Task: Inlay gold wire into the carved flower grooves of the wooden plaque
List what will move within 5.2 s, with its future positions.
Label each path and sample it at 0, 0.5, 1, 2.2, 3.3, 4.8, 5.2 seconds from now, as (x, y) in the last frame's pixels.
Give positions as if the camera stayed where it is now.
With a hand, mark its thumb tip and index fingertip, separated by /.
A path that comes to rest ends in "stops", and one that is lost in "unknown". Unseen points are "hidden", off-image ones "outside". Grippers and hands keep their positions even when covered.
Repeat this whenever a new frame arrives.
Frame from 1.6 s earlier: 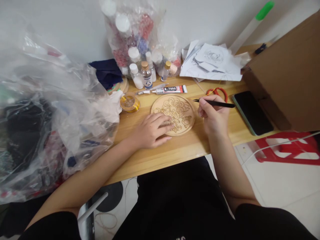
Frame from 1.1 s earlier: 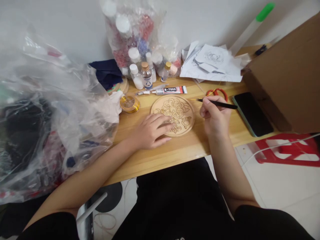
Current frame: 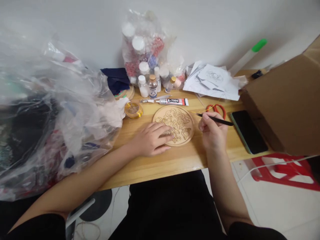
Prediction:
black tweezers: (215, 119) (198, 124) (197, 124) (192, 132) (191, 133) stops
right hand: (203, 115)/(206, 116) (182, 125)/(183, 123) (183, 128)/(182, 123) (180, 137)/(178, 134) (178, 137)/(177, 135) stops

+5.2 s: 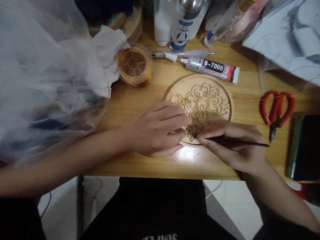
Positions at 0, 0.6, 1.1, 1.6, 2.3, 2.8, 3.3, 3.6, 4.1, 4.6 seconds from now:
black tweezers: (230, 141) (223, 142) (223, 144) (225, 143) (230, 140) (223, 142) (223, 142) (226, 141) (241, 143) (259, 134)
left hand: (182, 142)/(181, 137) (184, 135)/(187, 130) (184, 136)/(187, 132) (186, 136)/(187, 132) (184, 135)/(186, 133) (185, 135)/(184, 135) (186, 135)/(185, 134) (184, 134)/(186, 133) (183, 131)/(188, 128) (188, 139)/(188, 132)
right hand: (200, 140)/(201, 141) (196, 140)/(197, 137) (196, 141)/(197, 139) (196, 141)/(197, 140) (199, 141)/(200, 139) (196, 141)/(195, 138) (197, 139)/(196, 139) (198, 138)/(197, 137) (204, 137)/(208, 134) (215, 129)/(222, 125)

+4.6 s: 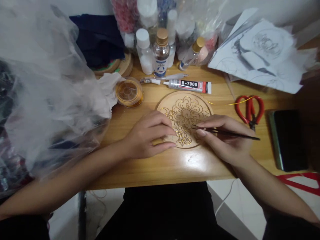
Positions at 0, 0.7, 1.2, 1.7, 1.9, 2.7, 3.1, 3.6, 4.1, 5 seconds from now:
black tweezers: (225, 132) (228, 126) (228, 126) (227, 127) (225, 129) (205, 139) (206, 140) (211, 137) (216, 132) (220, 131)
left hand: (176, 144)/(175, 138) (176, 153)/(180, 141) (175, 150)/(182, 137) (175, 151)/(179, 141) (174, 153)/(178, 143) (176, 152)/(177, 142) (174, 151)/(178, 141) (174, 151)/(178, 142) (173, 145)/(177, 137) (172, 142)/(177, 134)
right hand: (196, 132)/(198, 129) (199, 125)/(201, 123) (198, 124)/(201, 122) (197, 125)/(200, 123) (197, 130)/(198, 128) (187, 141)/(186, 141) (187, 142)/(185, 142) (188, 138)/(189, 138) (194, 132)/(193, 132) (194, 131)/(195, 129)

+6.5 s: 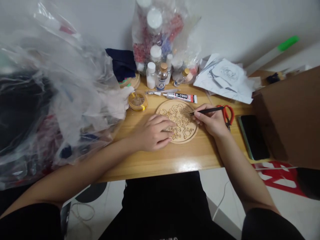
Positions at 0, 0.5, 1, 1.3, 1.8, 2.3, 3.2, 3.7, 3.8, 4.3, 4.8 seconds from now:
left hand: (171, 138)/(172, 136) (171, 138)/(173, 136) (171, 136)/(177, 130) (171, 137)/(174, 134) (170, 138)/(172, 134) (167, 135)/(174, 132) (165, 131)/(173, 129) (167, 136)/(171, 135) (167, 136)/(171, 134) (167, 137)/(171, 134) (167, 132)/(173, 131)

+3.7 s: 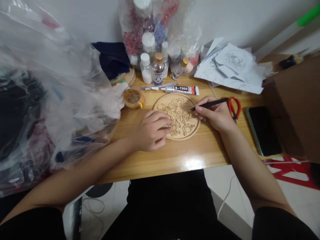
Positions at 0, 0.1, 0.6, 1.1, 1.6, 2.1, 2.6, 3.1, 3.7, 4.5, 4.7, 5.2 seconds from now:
black tweezers: (210, 104) (209, 104) (209, 104) (210, 104) (209, 104) (209, 104) (209, 105) (194, 116) (189, 125) (220, 94) (215, 97) hidden
cut length of gold wire: hidden hidden hidden hidden hidden hidden hidden (214, 104) (214, 104) (197, 99) (193, 98) (182, 95)
left hand: (166, 135)/(171, 133) (166, 135)/(171, 133) (166, 135)/(171, 132) (166, 131)/(173, 129) (164, 133)/(170, 132) (164, 131)/(174, 128) (166, 134)/(172, 131) (162, 123)/(168, 124) (166, 120)/(165, 120) (168, 124)/(166, 125) (164, 110)/(162, 113) (181, 92)/(177, 86)
right hand: (195, 109)/(197, 108) (195, 109)/(197, 108) (195, 109)/(197, 108) (195, 109)/(197, 108) (194, 109)/(197, 108) (194, 109)/(197, 108) (194, 109)/(196, 108) (177, 119)/(180, 120) (174, 130)/(174, 129) (208, 93)/(204, 97) (203, 98)/(198, 101) unknown

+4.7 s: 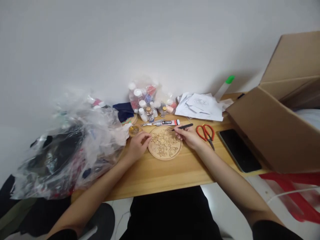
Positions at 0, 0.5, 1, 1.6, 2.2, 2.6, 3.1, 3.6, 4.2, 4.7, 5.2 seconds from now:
black tweezers: (182, 127) hidden hidden (171, 126) (171, 129) (172, 129) (179, 123) (178, 124) (171, 130) (176, 126) (177, 124)
cut length of gold wire: (173, 128) (166, 127) (164, 129) (164, 130) (163, 133) (162, 133) (164, 128) (163, 128) (164, 135) (164, 130) (165, 131)
left hand: (152, 138)/(152, 140) (163, 126)/(162, 122) (160, 127)/(160, 126) (160, 132)/(161, 131) (163, 135)/(161, 134) (164, 134)/(161, 136) (158, 129)/(156, 132) (158, 130)/(158, 132) (165, 136)/(163, 141) (161, 132)/(161, 135) (161, 135)/(159, 135)

